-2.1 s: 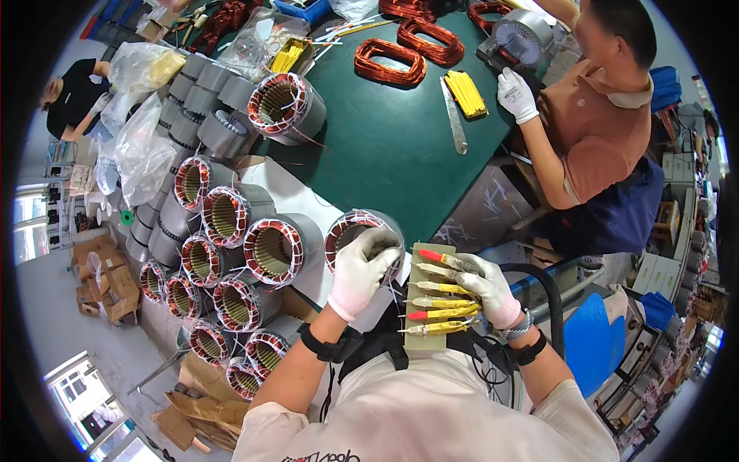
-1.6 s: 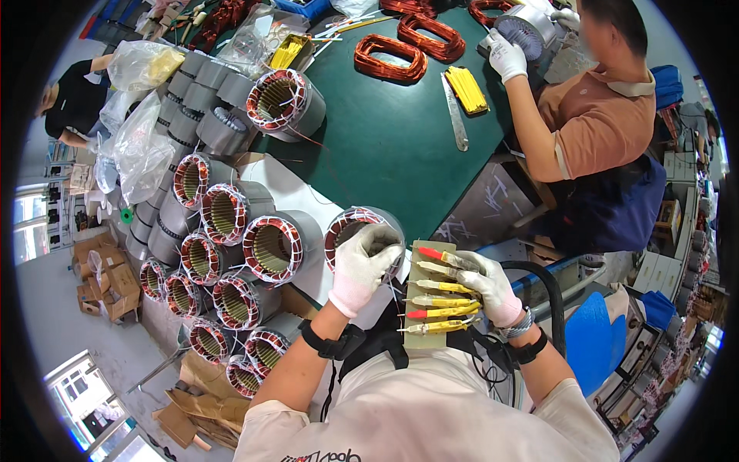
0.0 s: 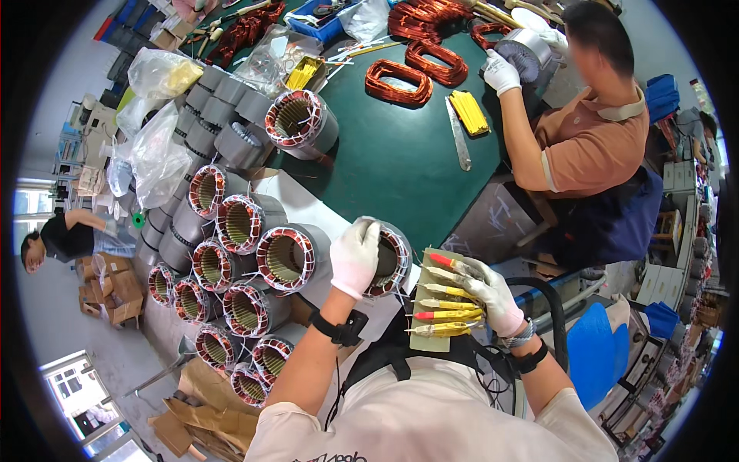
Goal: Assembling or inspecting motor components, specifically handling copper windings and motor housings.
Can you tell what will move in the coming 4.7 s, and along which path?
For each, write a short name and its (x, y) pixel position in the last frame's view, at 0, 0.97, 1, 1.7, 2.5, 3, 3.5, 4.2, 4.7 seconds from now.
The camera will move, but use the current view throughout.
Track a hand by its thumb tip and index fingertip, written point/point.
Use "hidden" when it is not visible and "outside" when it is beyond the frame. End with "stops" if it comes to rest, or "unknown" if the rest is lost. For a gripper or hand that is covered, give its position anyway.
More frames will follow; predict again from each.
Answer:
left hand: (376, 226)/(376, 228) (399, 271)/(408, 269) (399, 274)/(407, 271) (412, 272)/(420, 262) (427, 339)/(436, 328) (423, 343)/(426, 333) (389, 282)/(393, 276) (397, 293)/(400, 285) (396, 324)/(395, 312)
right hand: (466, 281)/(459, 262) (466, 309)/(456, 261) (466, 310)/(456, 261) (465, 310)/(456, 261) (482, 299)/(494, 268) (457, 315)/(446, 291) (458, 308)/(446, 290) stops

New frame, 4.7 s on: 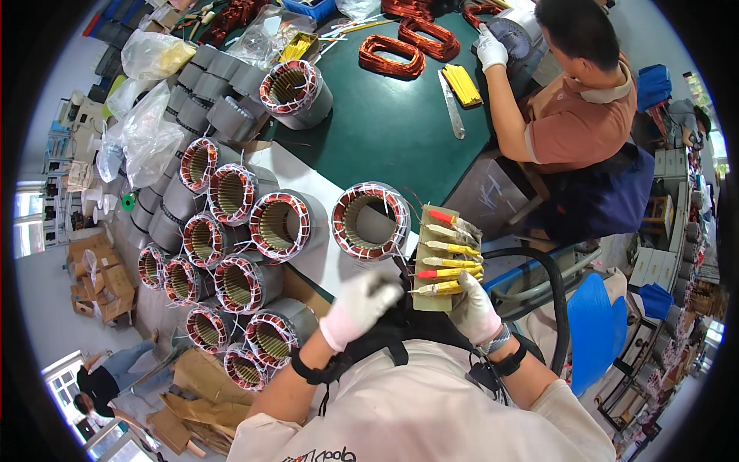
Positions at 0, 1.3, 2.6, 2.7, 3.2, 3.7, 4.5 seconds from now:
left hand: (395, 289)/(393, 278) (422, 291)/(432, 280) (434, 301)/(444, 300) (434, 302)/(444, 301) (437, 296)/(444, 298) (437, 298)/(445, 299) (441, 301)/(448, 300)
right hand: (461, 272)/(445, 257) (492, 380)/(494, 378) (442, 370)/(445, 367) stops

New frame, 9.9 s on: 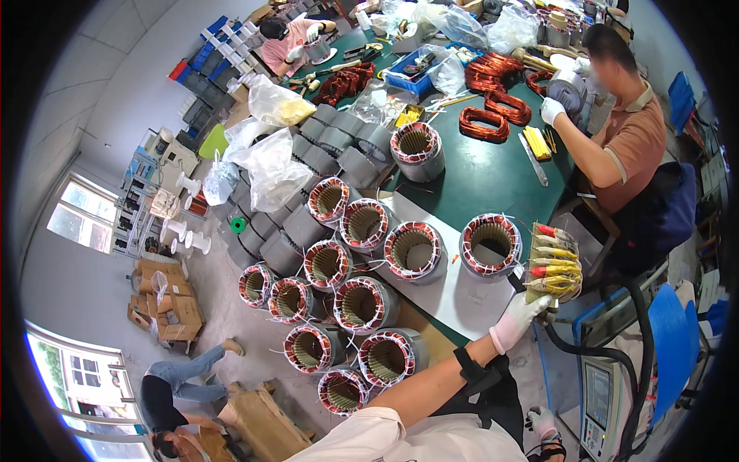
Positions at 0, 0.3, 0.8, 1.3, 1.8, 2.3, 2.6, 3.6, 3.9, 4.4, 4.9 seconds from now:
test board with red and yellow alligator clips: (553, 264) (553, 265) (551, 265) (553, 263) (554, 264) (549, 262) (555, 262) (544, 264) (558, 264) (540, 260) (519, 274)
left hand: (549, 295)/(555, 300) (547, 295)/(553, 298) (544, 296)/(551, 298) (545, 293)/(551, 301) (546, 295)/(552, 297) (549, 292)/(552, 302) (546, 302)/(552, 302) (540, 295)/(545, 290) (548, 294)/(557, 289) (529, 289)/(537, 284) (495, 284)/(508, 277)
right hand: (529, 414)/(529, 411) (530, 414)/(530, 411) (528, 415)/(528, 412) (530, 416)/(530, 413) (533, 410)/(533, 407) (540, 398)/(539, 396) (539, 412)/(538, 405) (532, 402)/(536, 400) (560, 371)/(560, 372) (568, 245)/(558, 246) (539, 253)/(521, 261)

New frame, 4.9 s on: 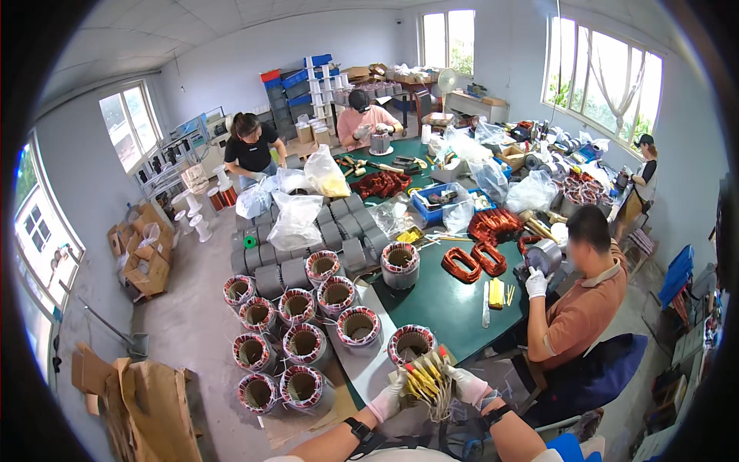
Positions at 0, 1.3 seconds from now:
left hand: (402, 372)/(417, 375) (422, 393)/(417, 382)
right hand: (445, 365)/(431, 367) (430, 395)/(427, 386)

